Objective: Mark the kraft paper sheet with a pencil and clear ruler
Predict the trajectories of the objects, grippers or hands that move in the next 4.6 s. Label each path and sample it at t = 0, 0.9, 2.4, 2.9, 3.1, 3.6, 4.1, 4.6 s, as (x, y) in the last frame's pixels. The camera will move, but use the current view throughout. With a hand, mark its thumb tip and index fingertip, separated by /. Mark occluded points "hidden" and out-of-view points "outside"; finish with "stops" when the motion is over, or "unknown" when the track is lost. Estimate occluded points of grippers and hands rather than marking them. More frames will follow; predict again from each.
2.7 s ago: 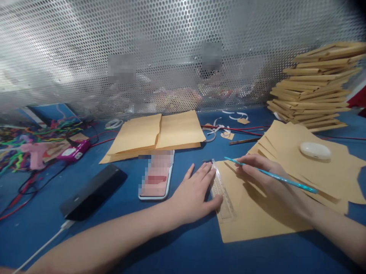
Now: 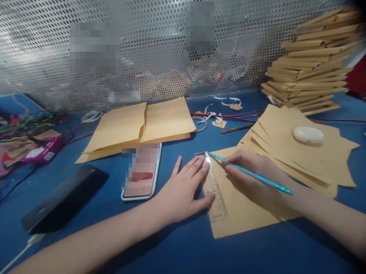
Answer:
turquoise pencil: (249, 173) (279, 175) (266, 164) (267, 165) (267, 166) (270, 174) (273, 197) (264, 161)
clear plastic ruler: (211, 186) (211, 186) (217, 208) (217, 208) (217, 208) (217, 209) (216, 210) (205, 226)
left hand: (215, 196)/(212, 164) (217, 197)/(212, 164) (229, 230)/(218, 183) unknown
right hand: (227, 167)/(223, 166) (262, 187)/(258, 186) (236, 179)/(240, 175) (237, 180)/(240, 176) (237, 180)/(240, 176) (243, 195)/(246, 190) (256, 230)/(257, 223) (242, 150)/(239, 155)

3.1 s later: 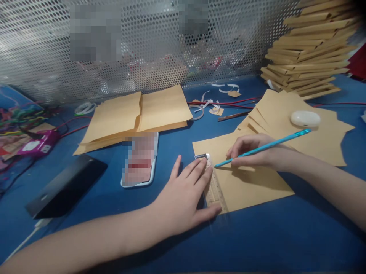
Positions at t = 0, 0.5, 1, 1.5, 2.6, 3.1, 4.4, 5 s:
turquoise pencil: (262, 148) (264, 156) (266, 177) (259, 145) (254, 141) (247, 140) (314, 227) (314, 195)
clear plastic ruler: (213, 190) (213, 191) (212, 192) (201, 206) (201, 204) (205, 207) (213, 214) (237, 246)
kraft paper sheet: (244, 173) (244, 173) (244, 173) (244, 173) (242, 182) (245, 183) (246, 194) (246, 201)
left hand: (222, 210)/(214, 169) (223, 211)/(214, 170) (222, 210)/(214, 169) (216, 244)/(201, 181) (199, 227)/(193, 195) (201, 228)/(201, 198) (219, 214)/(226, 179) (232, 251)/(241, 207)
right hand: (232, 164)/(235, 160) (238, 177)/(240, 173) (248, 207)/(250, 201) (237, 135)/(235, 140) (239, 140)/(236, 138) (235, 139)/(234, 141) (286, 197)/(287, 192) unknown

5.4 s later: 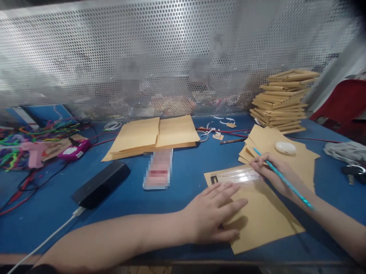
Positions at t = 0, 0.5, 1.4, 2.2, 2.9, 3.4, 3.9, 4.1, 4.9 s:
turquoise pencil: (280, 176) (268, 177) (245, 161) (238, 158) (241, 157) (238, 154) stops
clear plastic ruler: (236, 177) (230, 180) (227, 176) (224, 175) stops
left hand: (241, 235)/(245, 204) (238, 233)/(230, 189) (232, 224)/(224, 186) (230, 214)/(225, 186) (233, 219)/(225, 186) unknown
right hand: (254, 163)/(263, 168) (243, 165)/(248, 170) (215, 152)/(210, 161) (211, 154)/(211, 161) (207, 160)/(215, 164) (207, 164)/(217, 168) stops

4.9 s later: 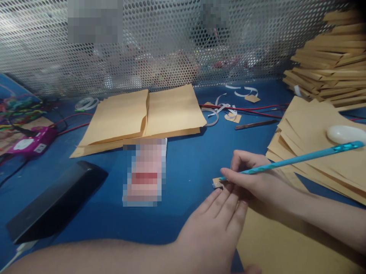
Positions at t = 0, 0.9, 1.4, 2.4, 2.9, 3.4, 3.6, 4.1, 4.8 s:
turquoise pencil: (290, 161) (289, 158) (298, 155) (295, 154) (299, 149) (297, 149) (297, 148) (296, 149) (336, 149)
clear plastic ruler: (245, 186) (246, 186) (246, 186) (246, 185) (246, 185) (246, 185) (246, 185) (246, 185) (256, 209)
left hand: (265, 271)/(247, 199) outside/(245, 200) (266, 273)/(246, 200) outside/(246, 199) outside/(246, 201) outside/(247, 200) outside/(247, 200) outside/(247, 200) outside/(258, 223)
right hand: (221, 169)/(238, 176) (225, 169)/(241, 176) (231, 168)/(246, 174) (232, 170)/(246, 175) (235, 167)/(250, 171) (235, 168)/(250, 171) (236, 169)/(250, 172) (235, 169)/(250, 172) (251, 143)/(274, 155)

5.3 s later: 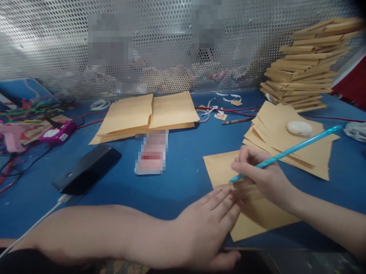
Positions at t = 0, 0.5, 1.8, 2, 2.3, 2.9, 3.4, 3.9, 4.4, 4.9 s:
turquoise pencil: (285, 154) (267, 161) (265, 161) (265, 160) (265, 160) (274, 162) (266, 165) stops
left hand: (243, 259)/(241, 206) (239, 254)/(240, 207) (235, 252)/(241, 205) (236, 253)/(241, 206) (236, 251)/(241, 206) (236, 252)/(240, 207) (236, 250)/(241, 205) stops
right hand: (230, 161)/(248, 168) (224, 175)/(239, 178) (222, 175)/(237, 178) (223, 176)/(237, 178) (222, 175)/(237, 178) (221, 170)/(235, 177) (217, 177)/(232, 182) stops

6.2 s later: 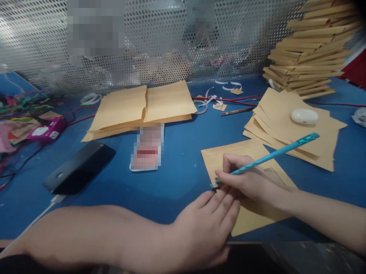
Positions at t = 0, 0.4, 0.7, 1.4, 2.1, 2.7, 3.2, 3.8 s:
turquoise pencil: (267, 158) (267, 157) (267, 157) (271, 154) (270, 154) (280, 153) (273, 151) (272, 151)
right hand: (217, 174)/(230, 177) (219, 175)/(230, 177) (220, 175)/(230, 178) (224, 173)/(234, 175) (223, 173)/(233, 174) (227, 170)/(238, 173) stops

